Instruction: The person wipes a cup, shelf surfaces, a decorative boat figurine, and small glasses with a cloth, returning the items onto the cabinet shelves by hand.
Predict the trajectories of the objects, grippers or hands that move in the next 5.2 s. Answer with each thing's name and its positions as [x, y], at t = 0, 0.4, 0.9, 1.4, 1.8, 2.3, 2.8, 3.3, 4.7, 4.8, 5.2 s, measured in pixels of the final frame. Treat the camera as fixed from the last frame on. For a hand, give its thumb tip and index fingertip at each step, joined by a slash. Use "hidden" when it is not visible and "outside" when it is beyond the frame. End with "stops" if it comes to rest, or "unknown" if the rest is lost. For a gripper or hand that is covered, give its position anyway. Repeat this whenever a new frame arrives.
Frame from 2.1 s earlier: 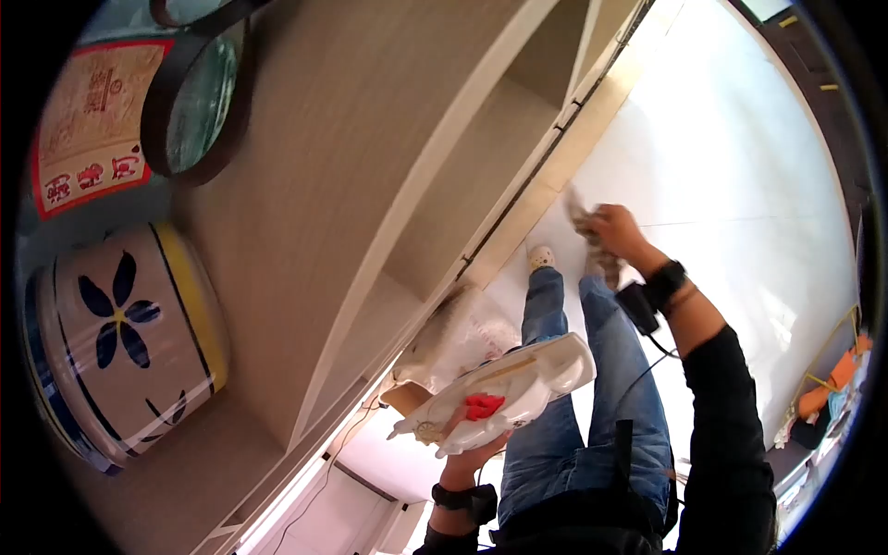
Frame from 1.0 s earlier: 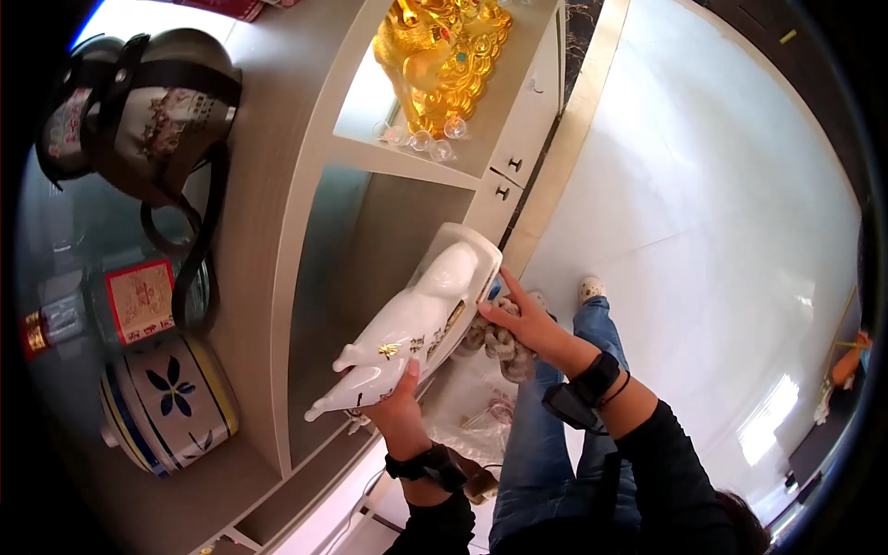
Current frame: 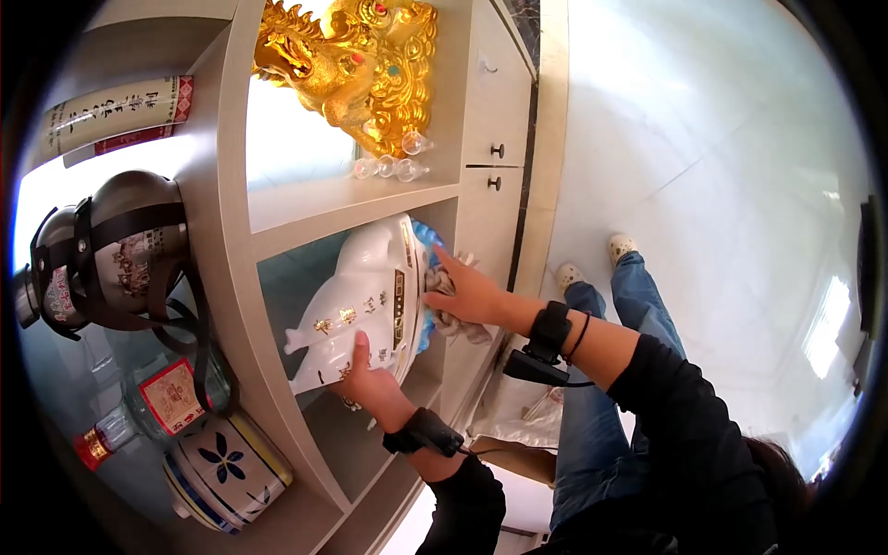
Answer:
white ceramic boat figurine: [369, 305] [353, 294] [345, 295] [342, 292] [340, 301] stops
striped beige cloth: [458, 316] [454, 321] [431, 318] [434, 320] [476, 337] [502, 329] [516, 332] [496, 321] [398, 257] [398, 251] [407, 285]
small red flag ornament: hidden hidden hidden hidden [325, 362] [416, 361] [397, 372] [404, 365] stops
left hand: [359, 334]/[318, 332] [343, 322]/[303, 317] [335, 315]/[297, 314] [333, 316]/[302, 311] [350, 359]/[323, 348] [401, 380]/[409, 365] [395, 382]/[388, 379] [437, 366]/[414, 359] [369, 345]/[342, 352] stops
right hand: [426, 299]/[437, 247] [431, 318]/[436, 266] [413, 303]/[426, 253] [418, 307]/[421, 262] [466, 323]/[465, 288] [492, 317]/[484, 297] [513, 313]/[505, 305] [492, 296]/[484, 290] [381, 297]/[382, 288] [379, 293]/[381, 285] [390, 324]/[386, 315]

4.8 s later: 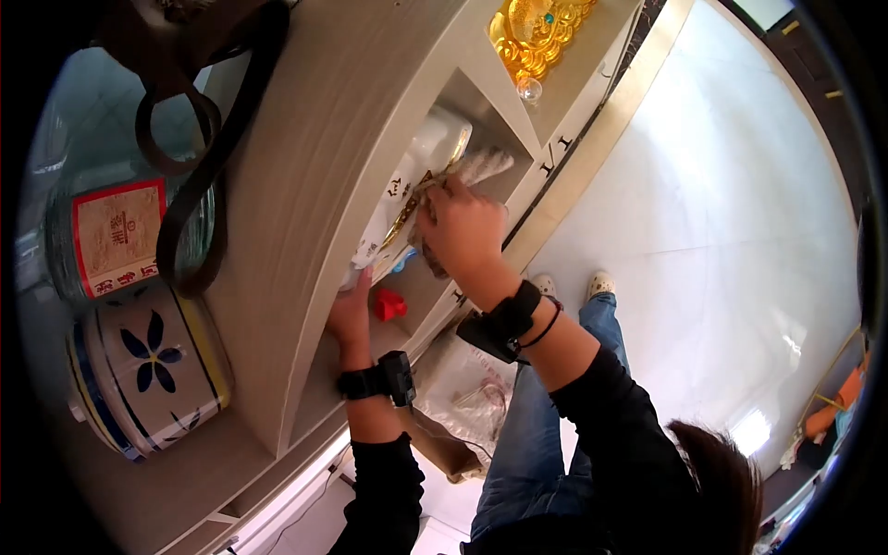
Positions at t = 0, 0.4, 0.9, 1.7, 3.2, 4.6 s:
striped beige cloth: [469, 180] [453, 220] [451, 174] [439, 201] [358, 115] [422, 138]
right hand: [425, 213]/[431, 206] [415, 253]/[413, 242] [449, 179]/[470, 156] [415, 254]/[414, 232] [331, 193]/[321, 149] [430, 172]/[432, 139]

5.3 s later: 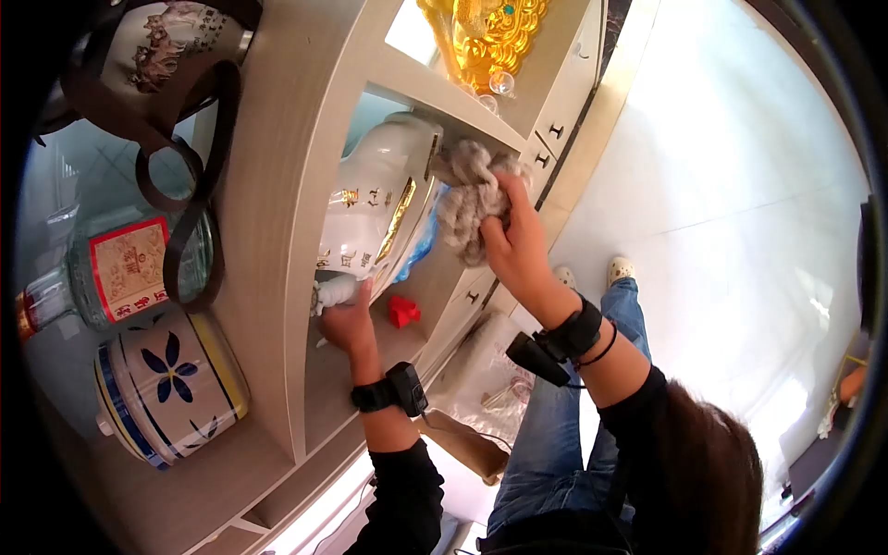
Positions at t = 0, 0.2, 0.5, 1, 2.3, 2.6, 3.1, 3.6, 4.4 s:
striped beige cloth: [469, 197] [409, 160] [372, 156] [380, 152] [482, 184] [449, 306] [494, 500] [406, 547] outside
left hand: [366, 282]/[340, 285] [366, 280]/[339, 279] [367, 282]/[338, 280] [362, 282]/[334, 282] [378, 282]/[344, 281] [379, 283]/[351, 283] [463, 493]/[475, 439] [352, 522]/[375, 528] outside
right hand: [490, 219]/[491, 184] [435, 182]/[431, 136] [374, 162]/[369, 107] [392, 150]/[392, 117] [468, 237]/[454, 214] [448, 338]/[446, 323] [507, 501]/[498, 465] unknown

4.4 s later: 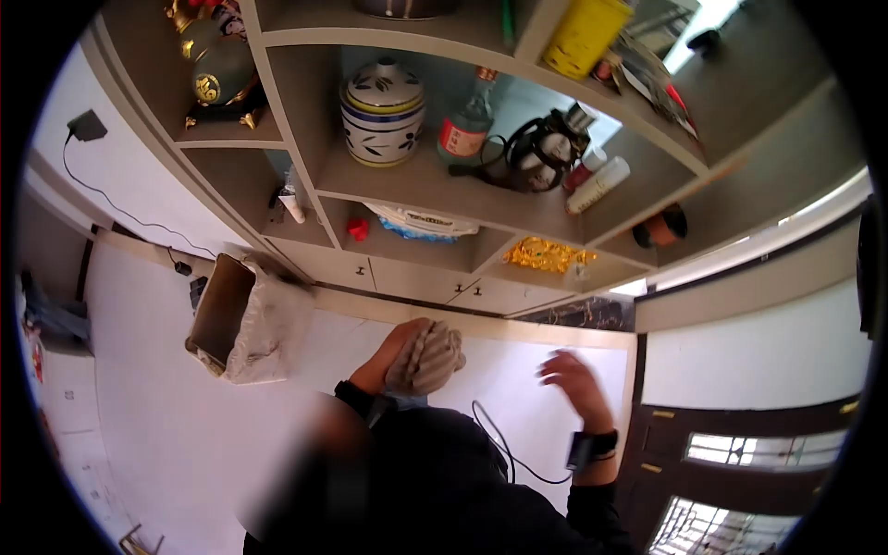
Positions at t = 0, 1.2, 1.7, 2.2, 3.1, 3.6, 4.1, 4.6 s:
striped beige cloth: [426, 358] [514, 324] [499, 315] [491, 308] [491, 299] [498, 299] [497, 298] [503, 294]
small clear stemmed glass: [500, 259] [500, 259] [497, 254] [510, 271] [515, 294] [525, 288] stops
left hand: [428, 327]/[441, 334] [495, 318]/[503, 311] [487, 312]/[490, 307] [477, 309]/[481, 302] [500, 304]/[484, 305] [508, 299]/[499, 298] [498, 297]/[491, 291] [511, 293]/[499, 290]
right hand: [567, 378]/[560, 356] [542, 286]/[538, 280] [497, 266]/[499, 247] [508, 278]/[504, 267] [512, 303]/[503, 293] [521, 298]/[515, 281] [525, 289]/[518, 273] [516, 295]/[513, 282]

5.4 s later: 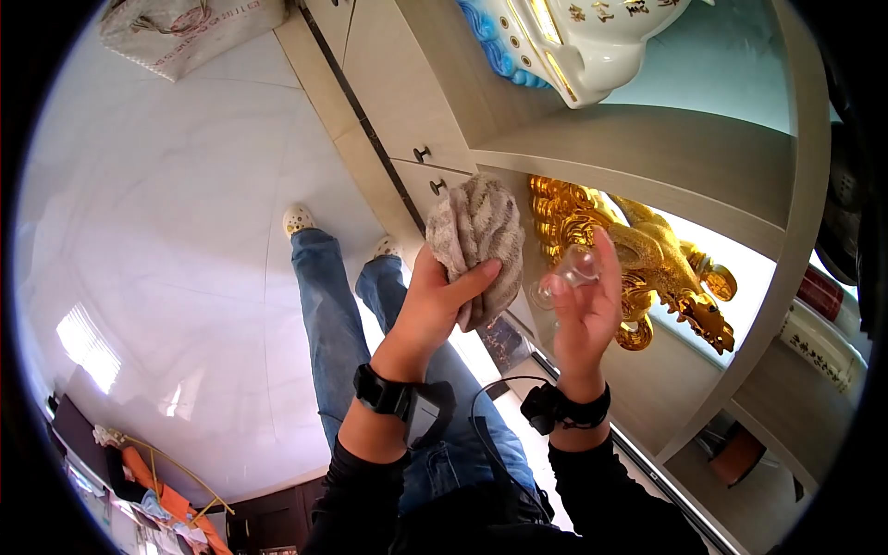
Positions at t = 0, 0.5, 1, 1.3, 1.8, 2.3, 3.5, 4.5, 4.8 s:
striped beige cloth: [477, 244] [493, 253] [497, 256] [511, 259] [488, 266] [435, 276] [432, 310] [455, 272] [426, 256]
small clear stemmed glass: [570, 272] [538, 261] [541, 262] [533, 265] [518, 272] [502, 278] [465, 348] hidden hidden
left hand: [496, 262]/[483, 220] [468, 238]/[493, 218] [499, 282]/[503, 260] [509, 309]/[498, 252] [420, 272]/[433, 265] [437, 296]/[425, 238] [439, 348]/[446, 280] [476, 304]/[453, 248] [443, 263]/[435, 237]
right hand: [556, 281]/[590, 233] [525, 267]/[542, 233] [525, 274]/[539, 231] [533, 273]/[519, 235] [550, 257]/[516, 227] [492, 285]/[482, 264] [474, 360]/[464, 333] [456, 306]/[466, 264] [454, 308]/[465, 281]

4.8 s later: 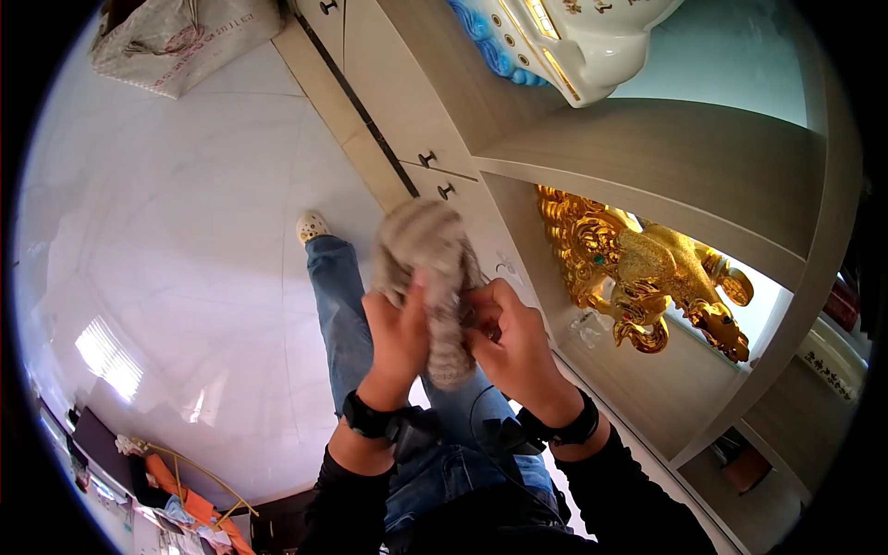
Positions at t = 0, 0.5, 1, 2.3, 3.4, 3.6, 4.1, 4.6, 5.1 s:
striped beige cloth: [427, 275] [447, 297] [408, 297] [373, 309] [420, 315] [423, 325] [402, 325] [357, 311] [346, 310]
small clear stemmed glass: hidden hidden [477, 312] [450, 325] hidden hidden [471, 349] [557, 233] [549, 213]
left hand: [445, 282]/[436, 255] [467, 328]/[439, 274] [386, 287]/[411, 256] [359, 329]/[388, 261] [443, 332]/[426, 307] [444, 347]/[425, 312] [433, 339]/[407, 285] [337, 289]/[345, 271] [326, 289]/[335, 271]
right hand: [458, 326]/[469, 298] [469, 332]/[478, 304] [461, 327]/[480, 298] [461, 345]/[453, 323] [452, 348]/[446, 331] [452, 355]/[439, 340] [450, 380]/[442, 347] [539, 237]/[555, 222] [531, 207]/[557, 194]

